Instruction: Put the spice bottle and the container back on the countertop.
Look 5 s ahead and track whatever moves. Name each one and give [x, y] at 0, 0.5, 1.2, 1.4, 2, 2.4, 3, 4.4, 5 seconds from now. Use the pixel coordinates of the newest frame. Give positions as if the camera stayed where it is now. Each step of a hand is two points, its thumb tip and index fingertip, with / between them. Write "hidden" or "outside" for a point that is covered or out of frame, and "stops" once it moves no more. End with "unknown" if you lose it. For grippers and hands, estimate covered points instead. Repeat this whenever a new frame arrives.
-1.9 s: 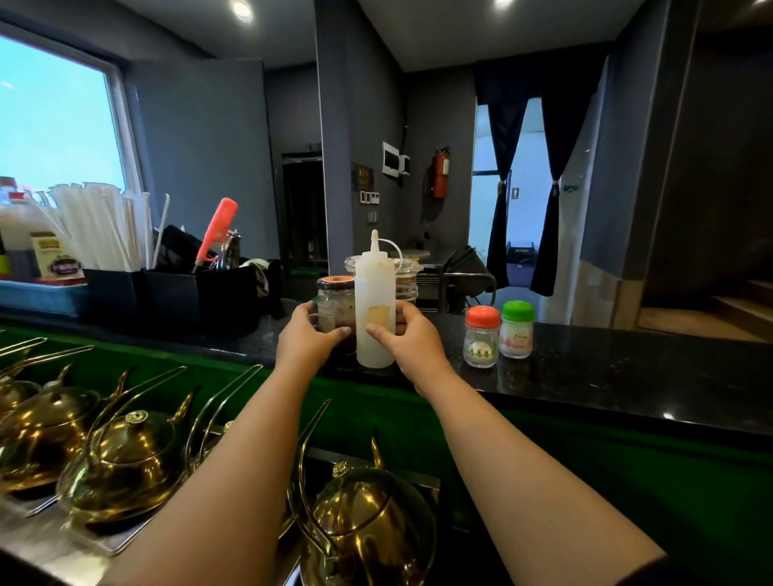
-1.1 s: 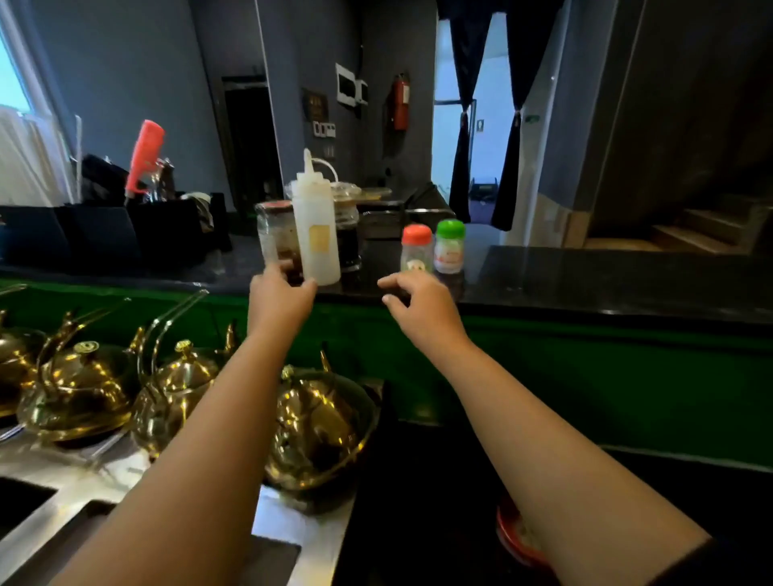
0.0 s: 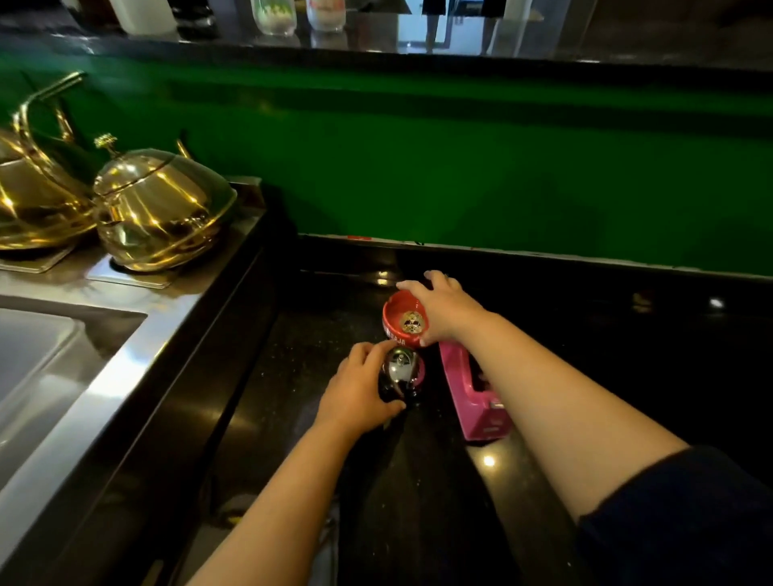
chrome service bell: [401, 370] [399, 362] [772, 227] outside outside outside outside outside outside
red ashtray: [406, 318] [405, 306] outside outside outside outside outside outside outside
pink tape dispenser: [473, 394] [473, 394] [473, 394] [473, 394] [473, 394] [473, 394] [473, 394] [473, 394] [471, 368]
left hand: [404, 404]/[393, 337] [412, 394]/[405, 334] [763, 284]/[751, 186] outside outside outside outside [768, 327]/[756, 287] [472, 488]/[424, 430]
right hand: [423, 343]/[402, 282] [414, 336]/[395, 277] outside outside outside outside outside outside [468, 432]/[507, 378]

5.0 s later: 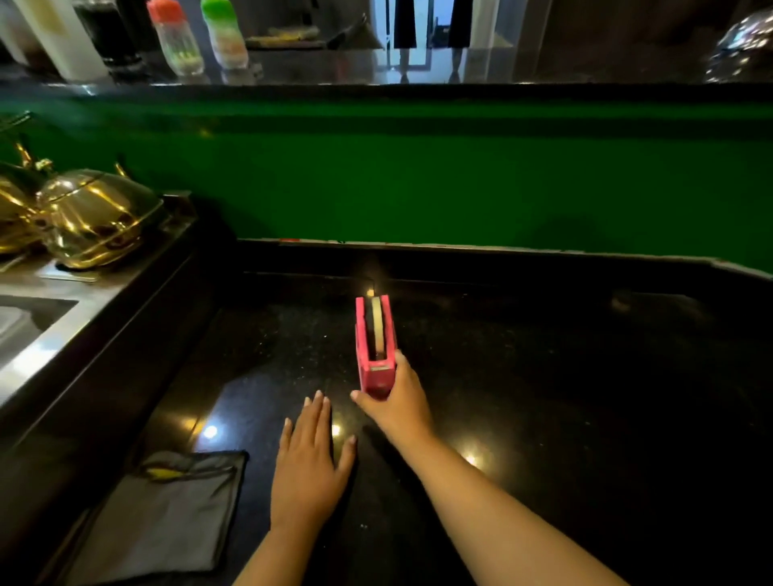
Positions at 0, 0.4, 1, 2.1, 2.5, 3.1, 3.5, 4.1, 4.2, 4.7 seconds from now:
chrome service bell: [749, 39] [749, 39] [749, 39] [749, 39] [749, 39] [749, 39] [756, 38] outside outside outside
pink tape dispenser: [376, 344] [384, 355] [696, 341] outside outside outside stops
left hand: [351, 437]/[322, 394] [350, 431]/[329, 386] [617, 338]/[612, 315] outside outside [767, 55]/[722, 54] [756, 56]/[723, 45] outside outside outside
right hand: [353, 392]/[396, 348] [381, 381]/[409, 351] [647, 362]/[679, 339] outside outside outside [745, 48]/outside outside outside outside

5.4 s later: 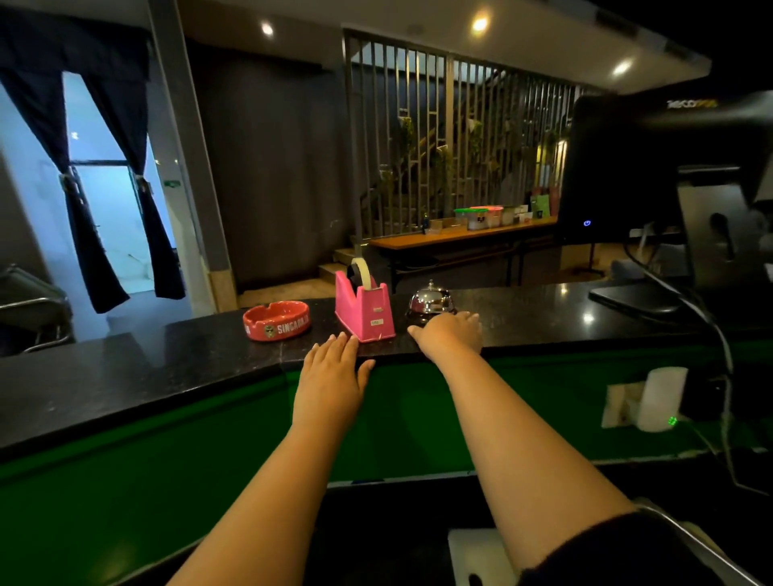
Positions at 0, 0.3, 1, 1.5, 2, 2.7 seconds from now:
left hand: [371, 356]/[356, 329] [259, 420]/[257, 369] unknown
right hand: [412, 324]/[457, 311] [344, 401]/[367, 360] unknown

